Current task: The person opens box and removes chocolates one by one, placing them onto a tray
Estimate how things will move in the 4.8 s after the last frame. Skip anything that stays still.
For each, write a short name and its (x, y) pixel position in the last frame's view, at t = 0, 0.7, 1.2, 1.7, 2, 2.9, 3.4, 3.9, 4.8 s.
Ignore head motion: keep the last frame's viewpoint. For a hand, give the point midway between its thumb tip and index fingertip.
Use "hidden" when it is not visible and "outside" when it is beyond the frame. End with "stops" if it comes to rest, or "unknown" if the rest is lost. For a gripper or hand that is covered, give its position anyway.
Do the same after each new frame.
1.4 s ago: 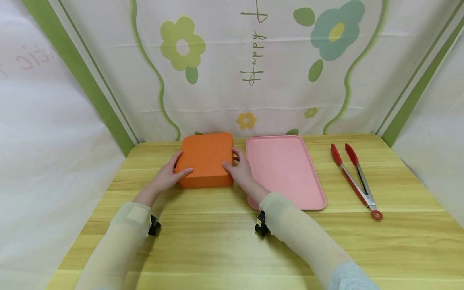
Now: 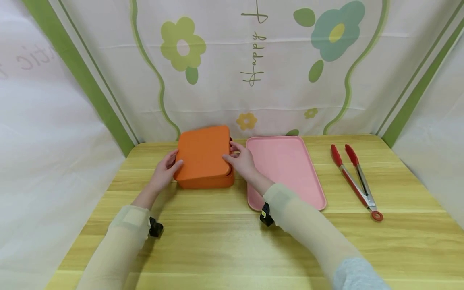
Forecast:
orange box lid: (203, 152) (203, 151) (204, 156) (204, 163) (203, 169) (204, 198) (205, 209) (206, 219) (205, 223)
left hand: (178, 155) (174, 154) (175, 156) (173, 162) (172, 167) (173, 193) (174, 203) (175, 211) (176, 213)
right hand: (225, 148) (227, 145) (229, 150) (230, 157) (230, 161) (230, 186) (233, 199) (234, 208) (233, 212)

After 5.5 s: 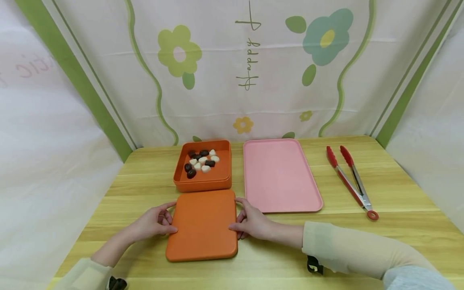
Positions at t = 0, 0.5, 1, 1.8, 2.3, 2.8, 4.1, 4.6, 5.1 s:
left hand: (175, 217) (175, 217) (175, 217) (171, 200) (174, 167) (182, 167) stops
right hand: (231, 213) (230, 212) (231, 213) (232, 211) (243, 196) (256, 191) (326, 167) (353, 165) (357, 171)

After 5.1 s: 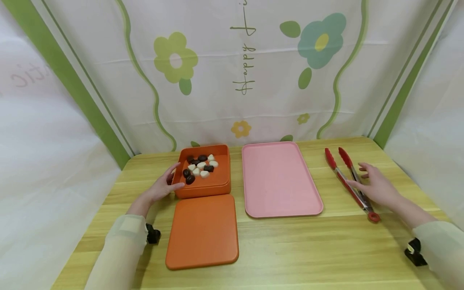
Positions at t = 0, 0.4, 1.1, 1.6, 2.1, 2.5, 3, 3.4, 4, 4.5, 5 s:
red-tipped metal tongs: (350, 180) (350, 180) (350, 178) (345, 165) (330, 160) (313, 162) (290, 155) (276, 154) (254, 150) (239, 153) (229, 158)
right hand: (356, 172) (352, 177) (351, 174) (345, 165) (328, 161) (310, 162) (285, 156) (272, 155) (255, 152) (237, 155) (229, 160)

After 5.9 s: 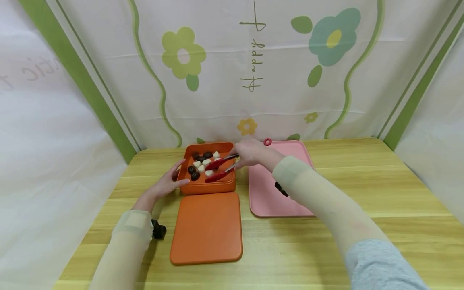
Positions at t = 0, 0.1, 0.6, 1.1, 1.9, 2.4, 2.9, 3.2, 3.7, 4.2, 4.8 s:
red-tipped metal tongs: (233, 161) (233, 161) (234, 160) (244, 153) (271, 147) (286, 146) (290, 147) (289, 146) (288, 148) (289, 149) (293, 152)
white chocolate piece: (209, 173) (209, 173) (207, 171) (213, 161) (237, 153) (253, 150) (260, 150) stops
right hand: (233, 165) (233, 166) (234, 164) (243, 155) (270, 150) (286, 147) (291, 147) (289, 147) (288, 149) (289, 149) (293, 153)

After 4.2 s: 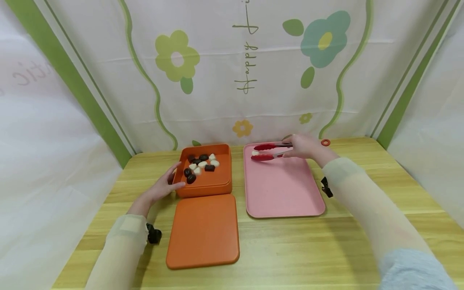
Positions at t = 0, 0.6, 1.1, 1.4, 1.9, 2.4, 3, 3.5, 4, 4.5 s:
red-tipped metal tongs: (283, 150) (287, 152) (280, 148) (273, 146) (259, 146) (244, 152) (235, 155) (233, 158) (230, 160) (230, 161)
right hand: (284, 150) (287, 153) (280, 150) (272, 147) (258, 147) (244, 155) (235, 158) (234, 161) (232, 164) (232, 165)

